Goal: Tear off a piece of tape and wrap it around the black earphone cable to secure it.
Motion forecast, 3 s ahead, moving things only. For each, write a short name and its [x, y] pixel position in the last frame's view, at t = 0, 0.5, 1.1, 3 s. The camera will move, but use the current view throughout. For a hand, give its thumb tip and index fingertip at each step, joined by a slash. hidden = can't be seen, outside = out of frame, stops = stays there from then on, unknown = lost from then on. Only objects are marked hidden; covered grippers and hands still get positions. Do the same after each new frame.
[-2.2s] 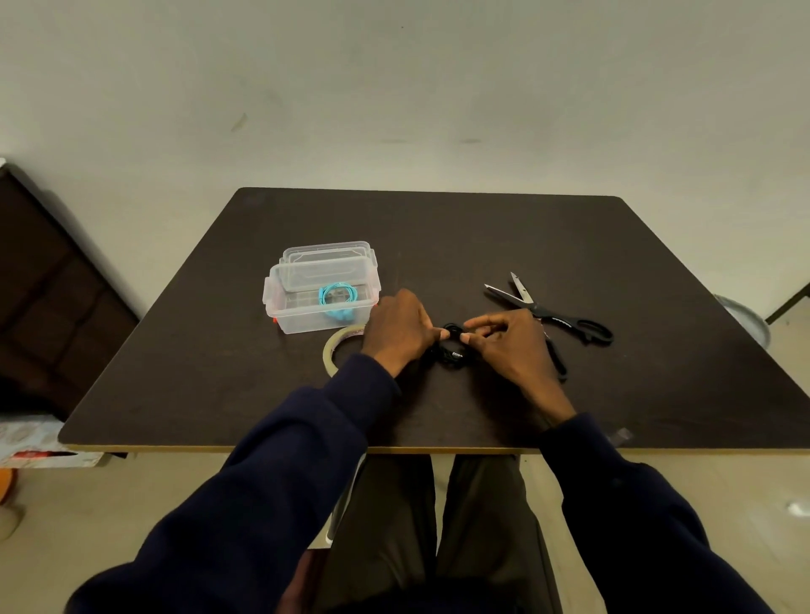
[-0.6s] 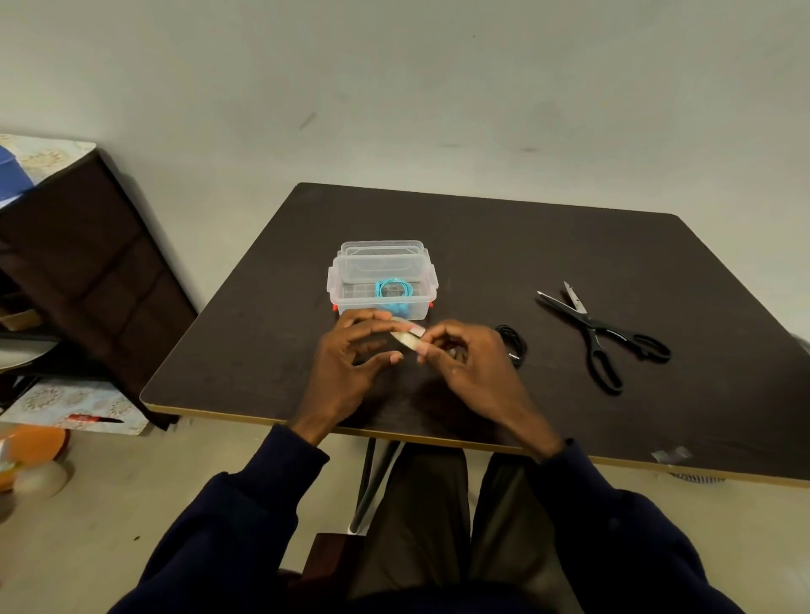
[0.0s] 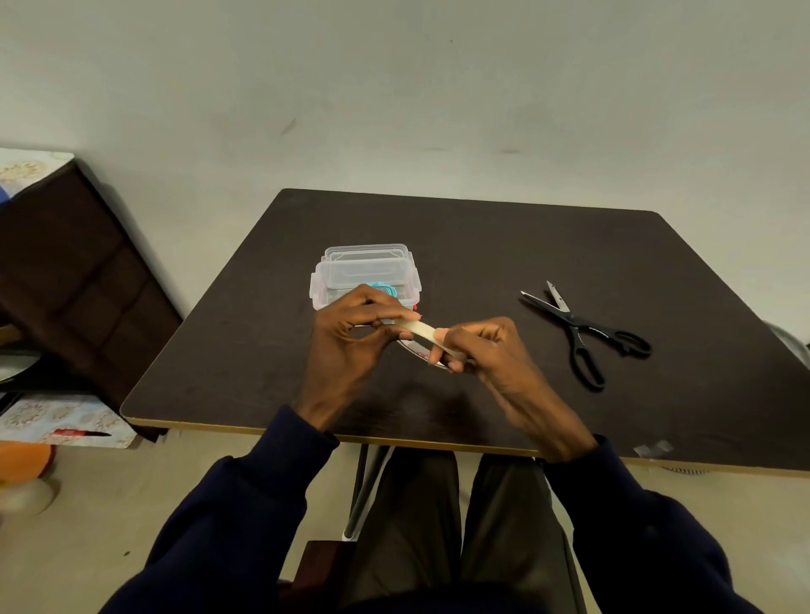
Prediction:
roll of beige tape: [427, 344] [424, 341] [438, 343] [421, 321]
left hand: [409, 327]/[408, 301] [391, 324]/[384, 299] [413, 322]/[402, 283] [374, 294]/[370, 272]
right hand: [436, 332]/[428, 357] [460, 343]/[433, 343] [448, 328]/[445, 354] [443, 302]/[424, 315]

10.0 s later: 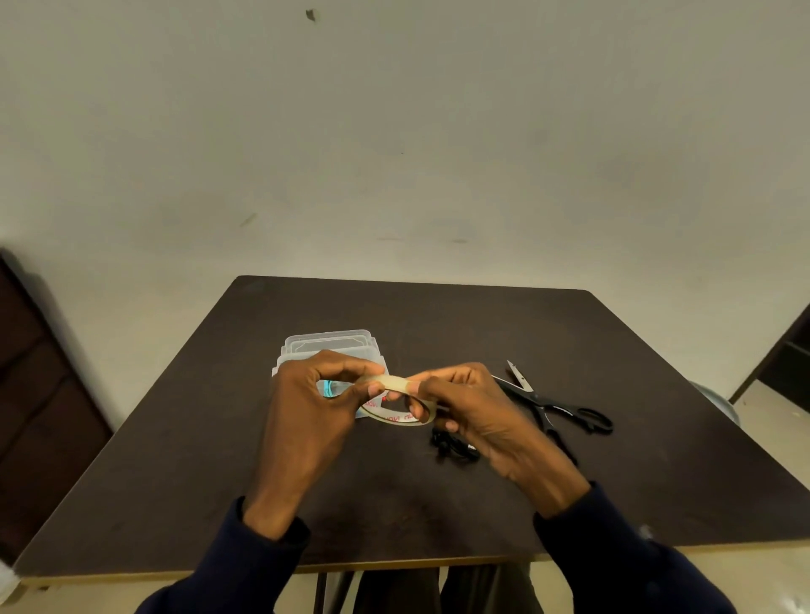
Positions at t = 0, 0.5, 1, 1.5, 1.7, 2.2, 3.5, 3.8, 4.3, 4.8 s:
roll of beige tape: [397, 400] [394, 405] [390, 405] [390, 406] [390, 406] [393, 404] [385, 390] [384, 383] [373, 387] [375, 389]
left hand: [381, 380]/[379, 367] [380, 385]/[379, 373] [373, 387]/[374, 373] [375, 391]/[378, 377] [375, 391]/[379, 379] [379, 393]/[384, 381] [376, 371]/[377, 359] [348, 375]/[352, 353] [381, 376]/[389, 363] [372, 376]/[381, 359]
right hand: [414, 385]/[396, 397] [397, 381]/[387, 402] [405, 391]/[388, 409] [399, 390]/[382, 405] [388, 387]/[381, 406] [391, 394]/[382, 413] [399, 374]/[386, 391] [407, 372]/[389, 379] [403, 382]/[384, 397] [400, 384]/[384, 395]

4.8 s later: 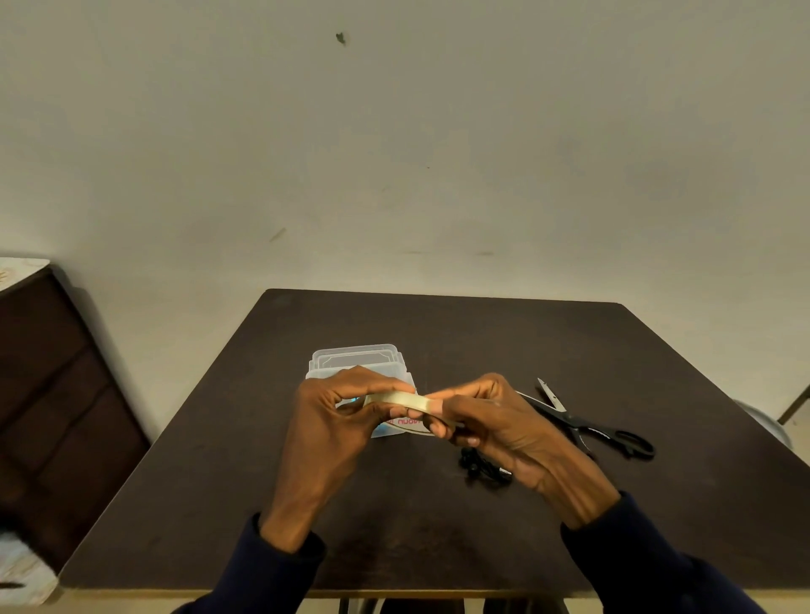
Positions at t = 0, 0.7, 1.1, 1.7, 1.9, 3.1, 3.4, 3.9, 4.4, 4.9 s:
left hand: [404, 398]/[414, 381] [403, 393]/[416, 381] [417, 400]/[428, 376] [421, 401]/[433, 380] [406, 397]/[404, 377] [422, 406]/[427, 383] [403, 398]/[404, 377] [399, 396]/[396, 376] [433, 419]/[423, 388] [417, 408]/[407, 386]
right hand: [432, 406]/[415, 417] [435, 408]/[410, 408] [438, 409]/[424, 418] [427, 397]/[422, 412] [445, 400]/[427, 406] [441, 404]/[430, 406] [439, 399]/[423, 399] [431, 391]/[422, 398] [433, 408]/[430, 425] [442, 414]/[420, 415]

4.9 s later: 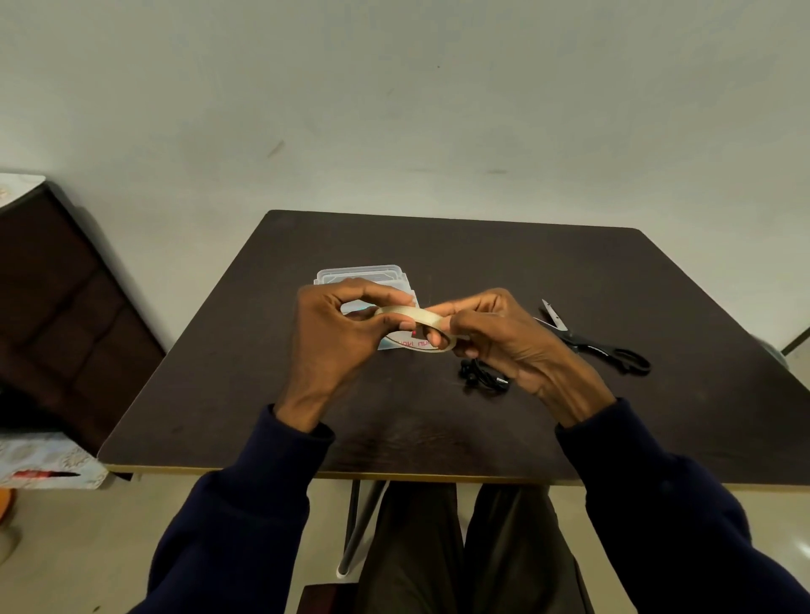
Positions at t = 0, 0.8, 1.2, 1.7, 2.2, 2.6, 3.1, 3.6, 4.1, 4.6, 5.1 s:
left hand: [416, 312]/[407, 292] [415, 309]/[397, 275] [428, 322]/[413, 289] [399, 301]/[393, 275] [402, 310]/[401, 291] [420, 321]/[420, 297] [401, 306]/[400, 291] [420, 331]/[422, 308] [416, 324]/[419, 305] [408, 312]/[405, 295] [406, 310]/[407, 287]
right hand: [442, 322]/[421, 323] [442, 322]/[422, 324] [433, 318]/[429, 333] [450, 312]/[427, 315] [438, 315]/[425, 320] [436, 321]/[428, 323] [448, 319]/[429, 319] [439, 326]/[427, 326] [442, 321]/[432, 323] [453, 321]/[433, 321] [460, 322]/[443, 319]

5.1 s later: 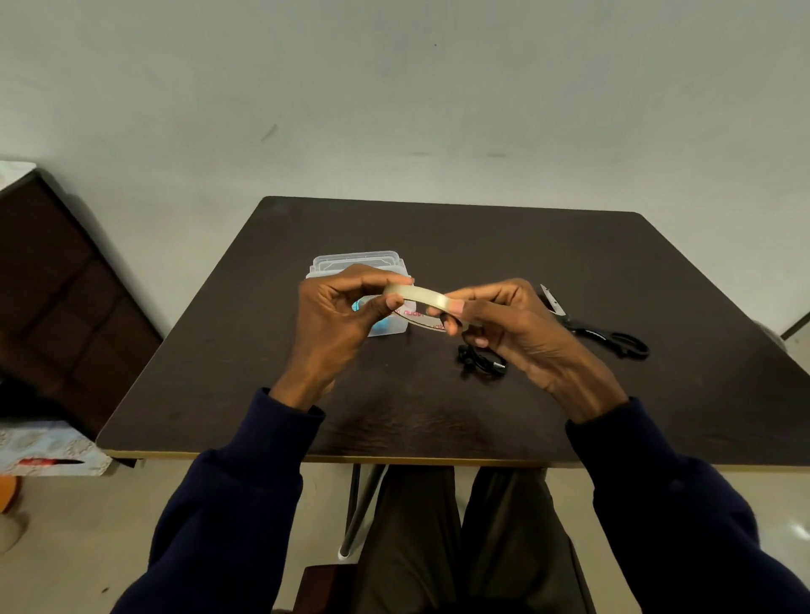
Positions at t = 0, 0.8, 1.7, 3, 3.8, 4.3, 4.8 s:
roll of beige tape: [424, 308] [422, 325] [418, 330] [423, 327] [430, 316] [431, 323] [429, 324]
left hand: [401, 293]/[402, 271] [400, 320]/[408, 314] [400, 317]/[406, 308] [417, 319]/[417, 299] [393, 307]/[394, 289] [413, 312]/[413, 289] [403, 311]/[402, 293]
right hand: [455, 306]/[438, 303] [449, 325]/[433, 314] [440, 330]/[428, 326] [440, 316]/[434, 321] [460, 312]/[438, 321] [451, 311]/[436, 330] [457, 324]/[432, 321]

